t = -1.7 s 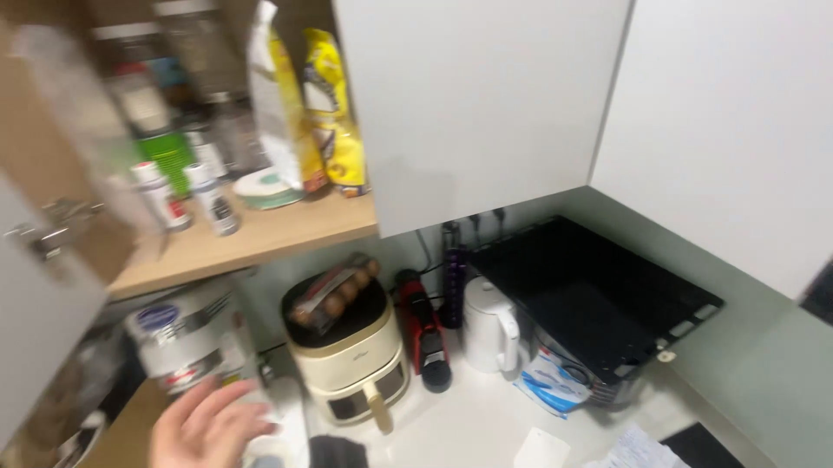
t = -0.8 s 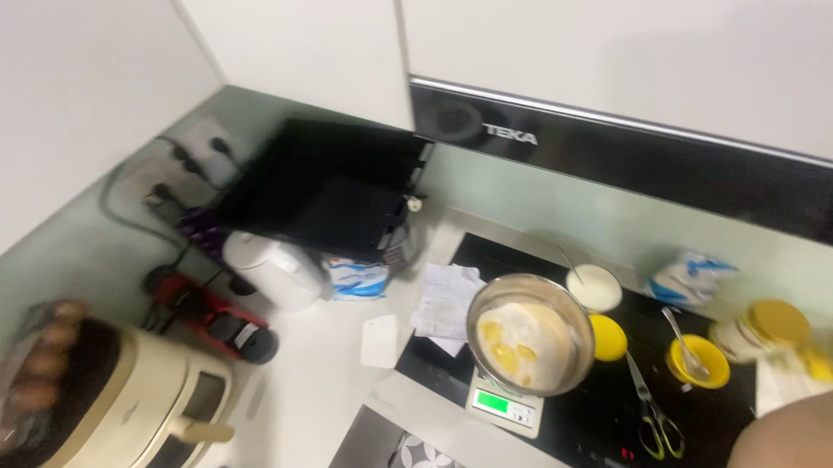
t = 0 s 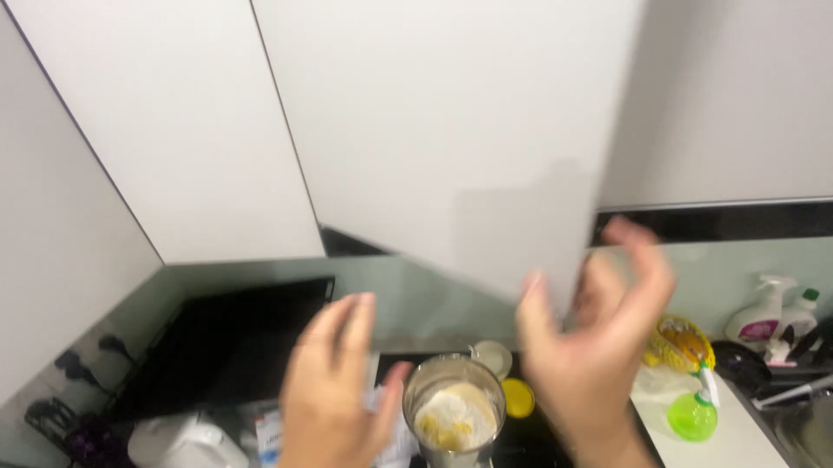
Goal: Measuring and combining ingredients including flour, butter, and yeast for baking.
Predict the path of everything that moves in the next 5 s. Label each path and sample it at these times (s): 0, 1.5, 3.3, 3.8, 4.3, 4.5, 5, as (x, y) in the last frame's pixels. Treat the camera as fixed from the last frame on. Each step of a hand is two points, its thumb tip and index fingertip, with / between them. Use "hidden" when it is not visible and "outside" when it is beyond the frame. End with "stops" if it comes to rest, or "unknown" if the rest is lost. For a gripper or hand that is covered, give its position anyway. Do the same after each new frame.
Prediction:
wide white cabinet door: (449, 137) (205, 251) stops
left hand: (392, 361)/(357, 300) outside unknown
right hand: (525, 289)/(607, 241) outside/(468, 459) unknown

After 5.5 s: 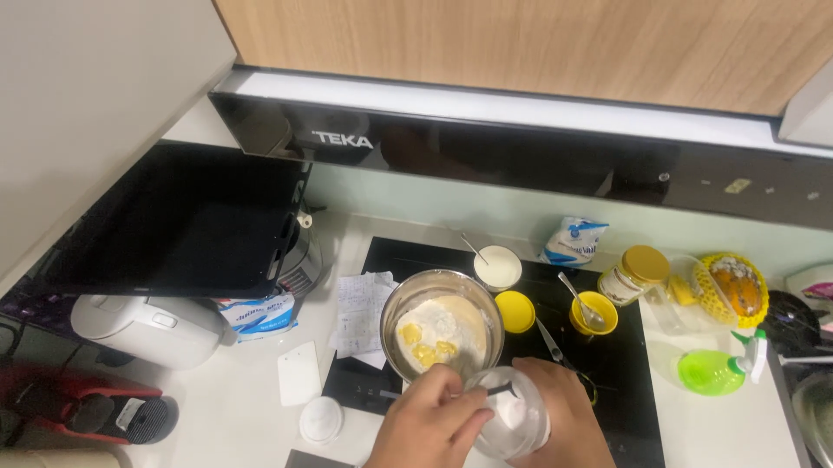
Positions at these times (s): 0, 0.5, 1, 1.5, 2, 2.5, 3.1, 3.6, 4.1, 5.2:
clear jar of white granules: (508, 413) (513, 392) (502, 403) (505, 397) (533, 369) (539, 391) (512, 376) (534, 363) (533, 383) (505, 377)
small black spoon: (495, 390) (488, 372) (498, 390) (493, 381) (408, 347) (446, 354) (501, 366) (415, 340) (435, 337) (483, 377)
left hand: (476, 415)/(474, 401) (455, 384)/(453, 372) (486, 437)/(492, 414) (465, 393)/(463, 386) (371, 367)/(372, 355) (464, 454)/(463, 439) (471, 370)/(469, 367) (379, 355)/(383, 349) (414, 402)/(407, 390) (442, 381)/(438, 381)
right hand: (496, 435)/(521, 362) (518, 424)/(520, 342) (503, 434)/(498, 348) (510, 433)/(503, 349) (520, 405)/(539, 325) (524, 414)/(540, 338) (509, 423)/(510, 325) (521, 405)/(539, 319) (529, 421)/(533, 333) (508, 426)/(504, 333)

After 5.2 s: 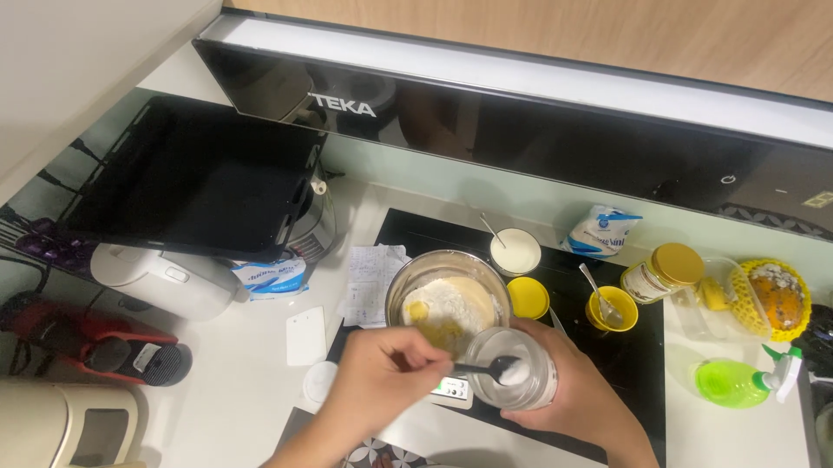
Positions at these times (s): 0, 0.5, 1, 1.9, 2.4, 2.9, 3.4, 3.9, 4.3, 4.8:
clear jar of white granules: (512, 369) (540, 361) (541, 363) (536, 381) (512, 398) (528, 371) (525, 380) (503, 386) (503, 382) (512, 392)
small black spoon: (487, 369) (412, 327) (412, 324) (482, 358) (502, 377) (450, 343) (477, 351) (484, 369) (475, 360) (506, 400)
left hand: (444, 369)/(440, 367) (375, 336)/(380, 331) (376, 333)/(378, 332) (423, 401)/(428, 383) (483, 411)/(479, 410) (405, 353)/(407, 350) (418, 412)/(426, 386) (460, 389)/(460, 382) (442, 376)/(439, 370) (390, 355)/(388, 346)
right hand: (508, 419)/(515, 324) (526, 402)/(550, 315) (527, 405)/(551, 318) (529, 422)/(534, 329) (513, 446)/(495, 342) (527, 417)/(529, 324) (523, 425)/(523, 330) (505, 429)/(498, 339) (502, 423)/(501, 334) (503, 438)/(502, 337)

